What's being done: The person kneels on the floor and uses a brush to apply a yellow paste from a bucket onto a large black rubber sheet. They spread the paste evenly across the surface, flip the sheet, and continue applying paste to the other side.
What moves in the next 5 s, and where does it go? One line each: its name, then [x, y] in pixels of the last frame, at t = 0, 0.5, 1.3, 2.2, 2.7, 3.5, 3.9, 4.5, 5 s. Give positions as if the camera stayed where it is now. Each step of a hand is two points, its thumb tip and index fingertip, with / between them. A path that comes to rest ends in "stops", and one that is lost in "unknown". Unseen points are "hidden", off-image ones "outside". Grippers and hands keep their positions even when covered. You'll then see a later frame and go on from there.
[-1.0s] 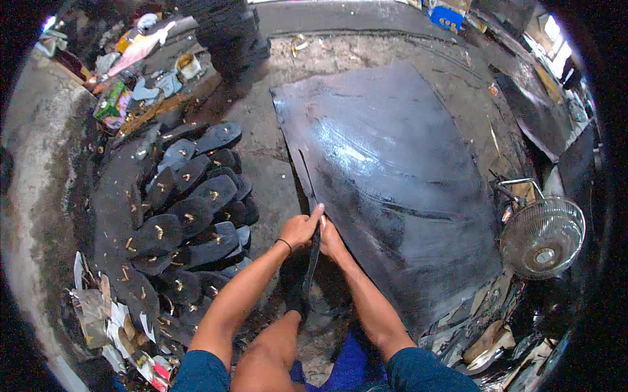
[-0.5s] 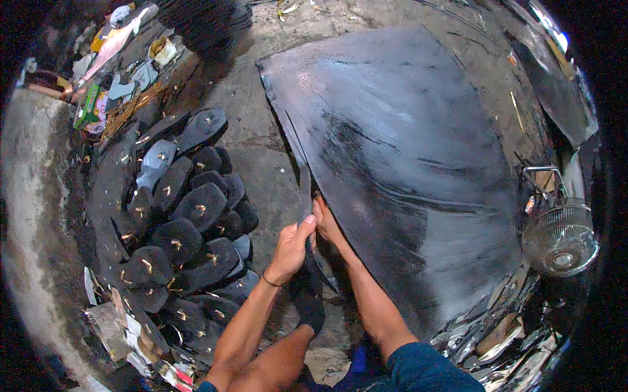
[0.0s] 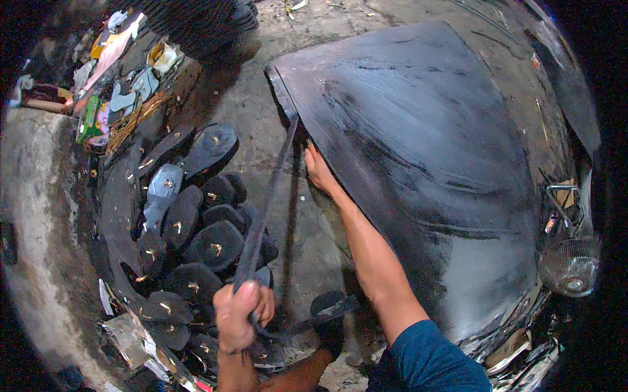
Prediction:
large black rubber sheet: [422, 162] [422, 162] [422, 162] [422, 162] [422, 162] [422, 162] [422, 162] [414, 234] [451, 209]
long knife with orange handle: [292, 106] [271, 35] hidden hidden [472, 310] [489, 315] [441, 339] [472, 311] [479, 382]
narrow black rubber strip: [251, 250] [162, 194] hidden hidden hidden hidden hidden hidden hidden
left hand: [248, 283]/[256, 314] [130, 321]/[161, 329] unknown
right hand: [305, 154]/[307, 144] [280, 68]/[277, 65] unknown

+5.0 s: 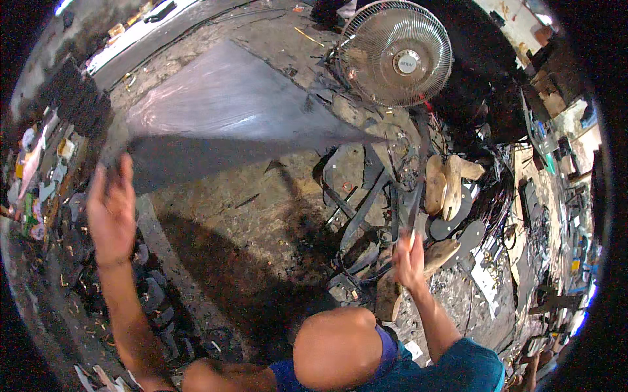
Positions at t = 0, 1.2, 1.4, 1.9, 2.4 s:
large black rubber sheet: [235, 122] [247, 163] [238, 171] stops
long knife with orange handle: [414, 211] [337, 129] [335, 143] stops
left hand: [103, 175]/[118, 161] [231, 297]/[229, 296] [230, 310]/[228, 310] [237, 317]/[233, 317] [242, 316]/[237, 317]
right hand: [397, 240]/[401, 230] [348, 160]/[348, 141] [265, 195]/[258, 170] [215, 197]/[210, 174] [223, 180]/[222, 156]

